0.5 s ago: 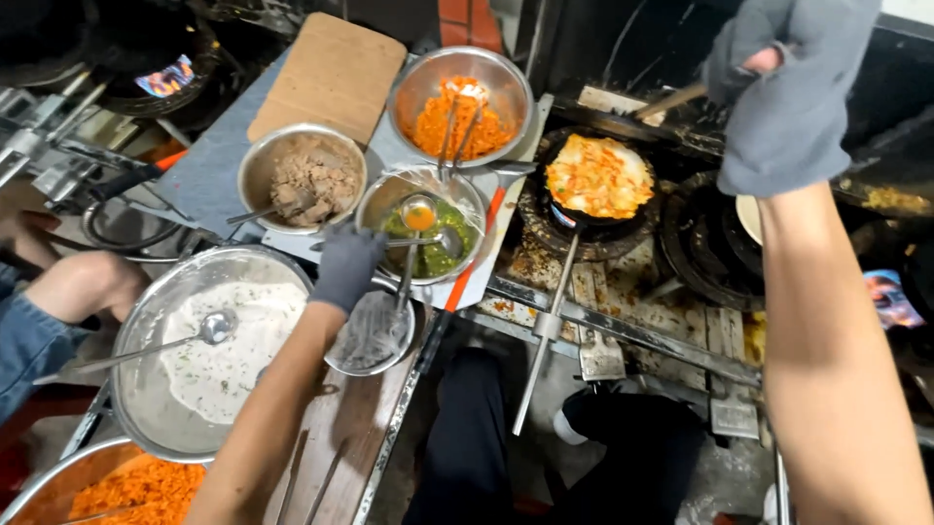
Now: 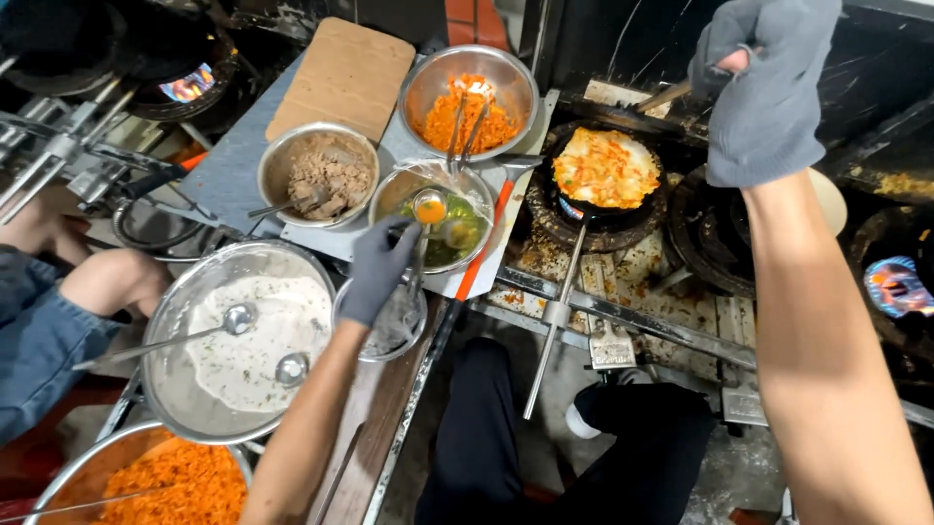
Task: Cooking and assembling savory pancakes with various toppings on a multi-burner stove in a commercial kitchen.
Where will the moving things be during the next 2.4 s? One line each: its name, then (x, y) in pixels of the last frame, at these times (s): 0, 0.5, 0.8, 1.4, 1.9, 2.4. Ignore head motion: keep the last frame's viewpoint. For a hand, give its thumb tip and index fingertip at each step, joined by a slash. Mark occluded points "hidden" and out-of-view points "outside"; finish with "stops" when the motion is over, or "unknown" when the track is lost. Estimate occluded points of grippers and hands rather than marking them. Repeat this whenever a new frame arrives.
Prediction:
steel ladle with egg yolk: (422, 241) (400, 221) stops
small steel ladle for scallion egg mixture: (435, 236) (393, 259) (394, 257) (393, 234) (466, 166) (602, 162)
wooden-handled utensil: (667, 96) (663, 110) (665, 113) (670, 119) (692, 91) (708, 62)
left hand: (418, 236)/(414, 225) (390, 268)/(388, 254) (364, 248)/(375, 255) (339, 233)/(364, 238) (403, 157)/(427, 166) (580, 156)/(587, 161)
right hand: (747, 46)/(732, 87) (743, 75)/(730, 96) (759, 47)/(725, 99) (728, 73)/(729, 109) (718, 44)/(723, 44) outside/(724, 15)

